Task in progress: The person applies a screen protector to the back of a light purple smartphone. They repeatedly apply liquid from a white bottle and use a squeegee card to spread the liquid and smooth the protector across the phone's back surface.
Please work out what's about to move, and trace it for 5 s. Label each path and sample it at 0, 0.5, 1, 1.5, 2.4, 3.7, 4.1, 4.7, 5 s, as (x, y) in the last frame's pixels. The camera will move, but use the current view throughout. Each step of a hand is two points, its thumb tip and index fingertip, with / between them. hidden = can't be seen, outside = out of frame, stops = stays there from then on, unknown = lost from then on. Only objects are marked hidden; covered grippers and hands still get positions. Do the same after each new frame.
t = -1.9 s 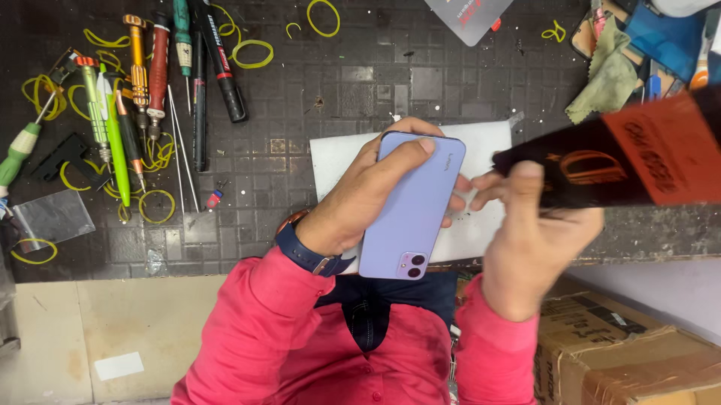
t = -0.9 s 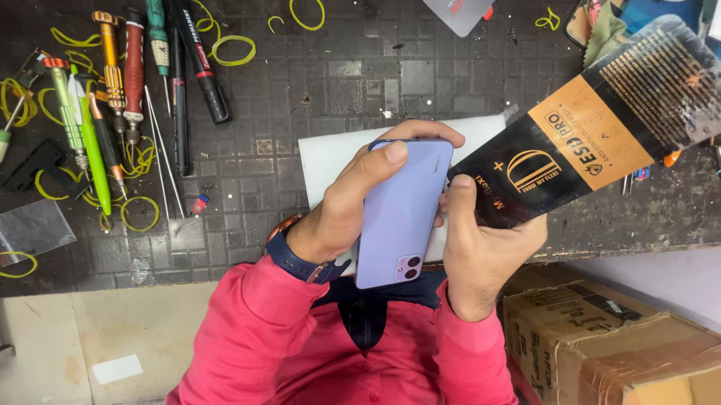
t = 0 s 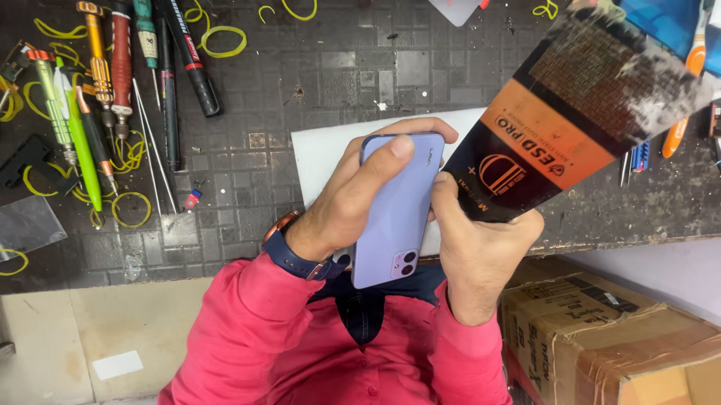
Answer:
light purple smartphone: (397, 209) (398, 212) (397, 206) (394, 207) (394, 211) (391, 217) (416, 252) stops
black and orange plastic card: (546, 133) (561, 121) (568, 92) (562, 105) (560, 88) (487, 40) (468, 90) (471, 88) (471, 85)
white plastic bottle: hidden hidden hidden hidden hidden outside (674, 3) (650, 110) (645, 107)
left hand: (402, 139)/(453, 136) (363, 112)/(454, 152) (369, 114)/(451, 136) (373, 115)/(455, 139) (377, 121)/(446, 148) (351, 122)/(436, 142) (377, 166)/(446, 149) (377, 166)/(439, 132) (375, 165)/(438, 131)
right hand: (439, 176)/(443, 183) (449, 164)/(456, 171) (451, 158)/(454, 162) (455, 171)/(457, 169) (452, 155)/(466, 162) outside unknown

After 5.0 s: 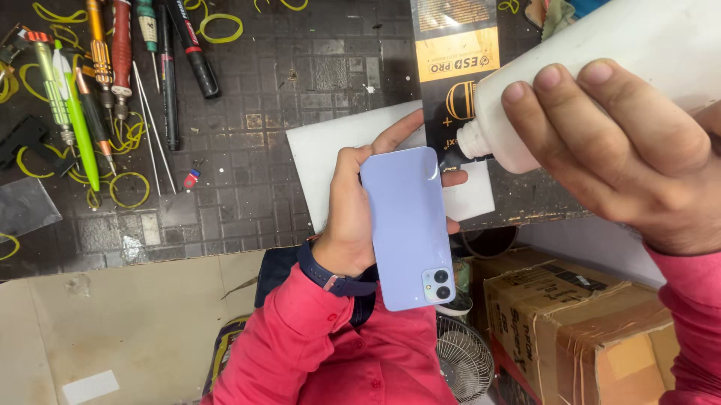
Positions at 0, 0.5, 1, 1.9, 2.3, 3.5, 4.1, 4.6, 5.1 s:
black and orange plastic card: (457, 65) (460, 68) (457, 71) (462, 69) (458, 71) (462, 66) (472, 63) (508, 81) (514, 83)
white plastic bottle: (614, 68) (610, 71) (606, 72) (603, 80) (663, 43) hidden hidden hidden hidden
left hand: (371, 144)/(427, 112) (371, 145)/(429, 113) (374, 148)/(430, 115) (374, 148)/(429, 116) (374, 149)/(429, 117) (375, 152)/(430, 124) (371, 150)/(431, 133) (377, 152)/(443, 146) (383, 151)/(452, 150)
right hand: (558, 105)/(521, 90) (554, 104)/(512, 84) (537, 107)/(507, 84) (538, 114)/(515, 92) (564, 93)/(558, 46) (571, 4)/outside (473, 127)/(466, 132) (485, 138)/(476, 157) (477, 154)/(466, 143)

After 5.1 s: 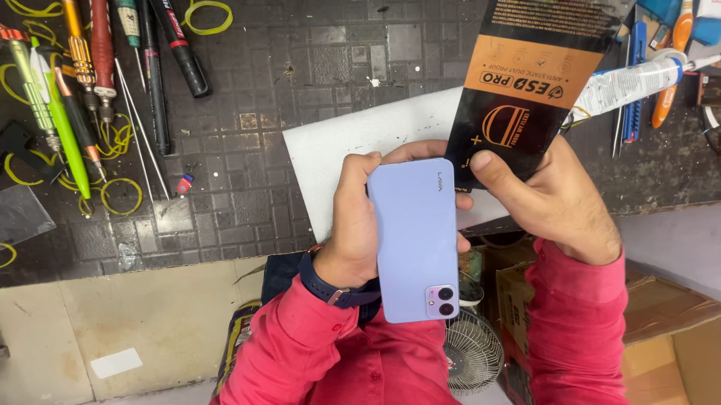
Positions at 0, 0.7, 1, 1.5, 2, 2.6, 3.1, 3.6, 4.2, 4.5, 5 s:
black and orange plastic card: (526, 81) (493, 90) (483, 89) (495, 87) (522, 88) (513, 84) (472, 71) (466, 67) (477, 65) stops
white plastic bottle: hidden hidden hidden hidden hidden hidden hidden outside (651, 61) (634, 73) (625, 76)
left hand: (380, 153)/(455, 151) (380, 149)/(455, 159) (380, 148)/(453, 156) (382, 150)/(450, 161) (376, 147)/(442, 161) (383, 149)/(442, 174) (377, 158)/(442, 142) (377, 155)/(444, 131) (380, 156)/(435, 121) stops
right hand: (481, 160)/(470, 146) (464, 155)/(454, 135) (458, 154)/(450, 139) (467, 154)/(459, 143) (470, 142)/(465, 158) (461, 146)/(460, 150) (594, 87)/(521, 111) outside (635, 92)/(639, 69) (621, 106)/(588, 100) (621, 109)/(591, 100)

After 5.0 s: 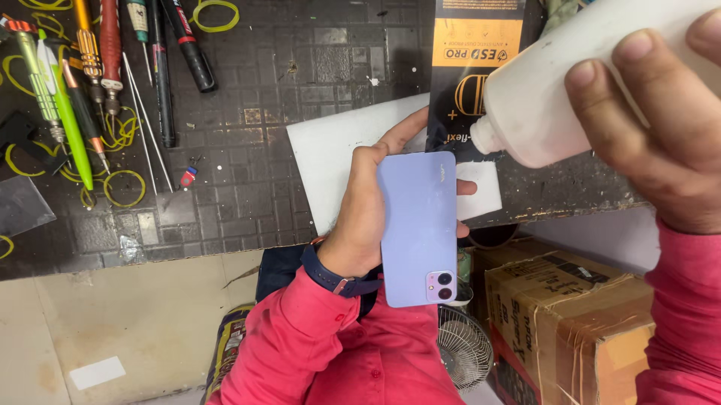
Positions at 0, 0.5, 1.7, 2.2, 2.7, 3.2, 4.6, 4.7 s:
black and orange plastic card: (475, 54) (475, 56) (478, 59) (479, 59) (475, 65) (481, 60) (510, 72) (513, 74)
white plastic bottle: (614, 65) (604, 72) (601, 77) (596, 78) (596, 46) hidden hidden hidden
left hand: (381, 141)/(432, 110) (382, 142)/(433, 110) (386, 145)/(436, 113) (387, 144)/(437, 113) (389, 147)/(435, 117) (388, 146)/(437, 115) (392, 149)/(455, 152) (394, 150)/(456, 153)
right hand: (610, 97)/(584, 87) (614, 93)/(590, 79) (612, 100)/(613, 70) (606, 94)/(602, 73) (620, 64)/(619, 44) (574, 6)/(614, 0) (478, 151)/(477, 139) (478, 151)/(476, 139)

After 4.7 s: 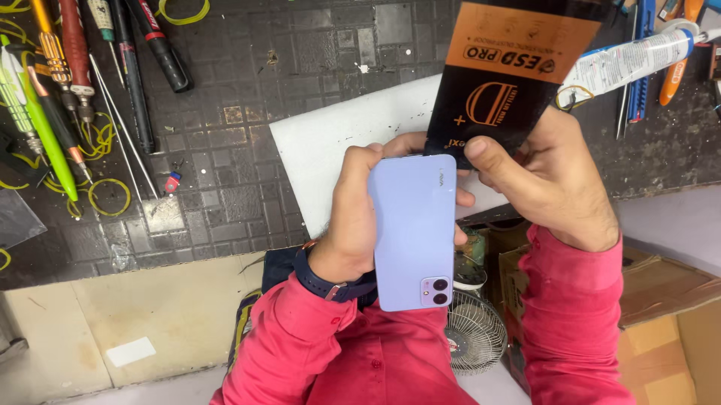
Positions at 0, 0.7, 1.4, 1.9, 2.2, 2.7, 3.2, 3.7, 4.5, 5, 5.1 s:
black and orange plastic card: (513, 54) (512, 69) (523, 76) (514, 90) (511, 103) (513, 69) (525, 96) (524, 88) (499, 87) (478, 82) (463, 82)
left hand: (378, 145)/(449, 146) (384, 142)/(453, 156) (381, 145)/(452, 151) (372, 146)/(441, 140) (370, 146)/(440, 137) (382, 146)/(446, 155) (385, 144)/(448, 157) (383, 145)/(449, 156) (389, 143)/(451, 159) (392, 149)/(460, 177) (392, 151)/(459, 174)
right hand: (471, 145)/(470, 130) (470, 141)/(469, 117) (472, 142)/(472, 130) (475, 175)/(474, 163) (475, 184)/(475, 175) (468, 144)/(472, 123) (471, 139)/(475, 125) (471, 148)/(470, 142) (463, 144)/(459, 132) (472, 155)/(471, 136) (469, 153)/(468, 133)

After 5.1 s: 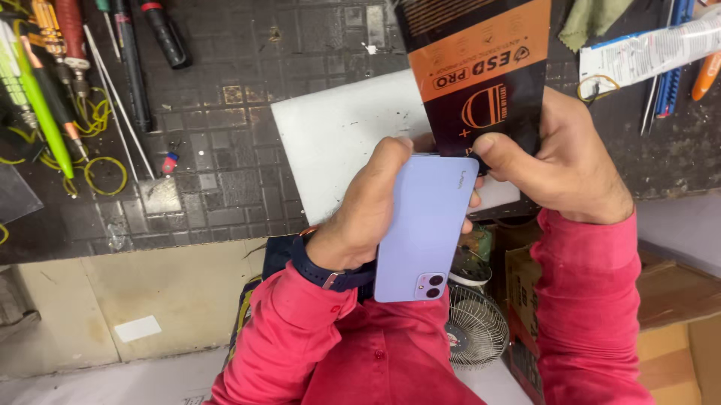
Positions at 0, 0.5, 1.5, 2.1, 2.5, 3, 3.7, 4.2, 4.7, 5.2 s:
black and orange plastic card: (480, 63) (471, 61) (432, 74) (423, 74) (399, 55) (395, 55) (391, 55) (393, 51) (384, 59) (391, 51)
white plastic bottle: hidden hidden hidden hidden hidden outside (586, 58) (588, 60) (626, 7) hidden
left hand: (400, 137)/(471, 164) (401, 140)/(472, 167) (403, 133)/(473, 162) (406, 128)/(472, 153) (384, 125)/(468, 156) (390, 130)/(470, 146) (385, 126)/(469, 153) (385, 127)/(465, 147) (382, 123)/(465, 149) (389, 125)/(469, 151)
right hand: (482, 142)/(483, 120) (482, 146)/(478, 120) (470, 146)/(465, 121) (464, 143)/(458, 114) (698, 15)/(632, 52) outside (600, 99)/(525, 88) (589, 105)/(539, 89) (678, 19)/(670, 3) outside

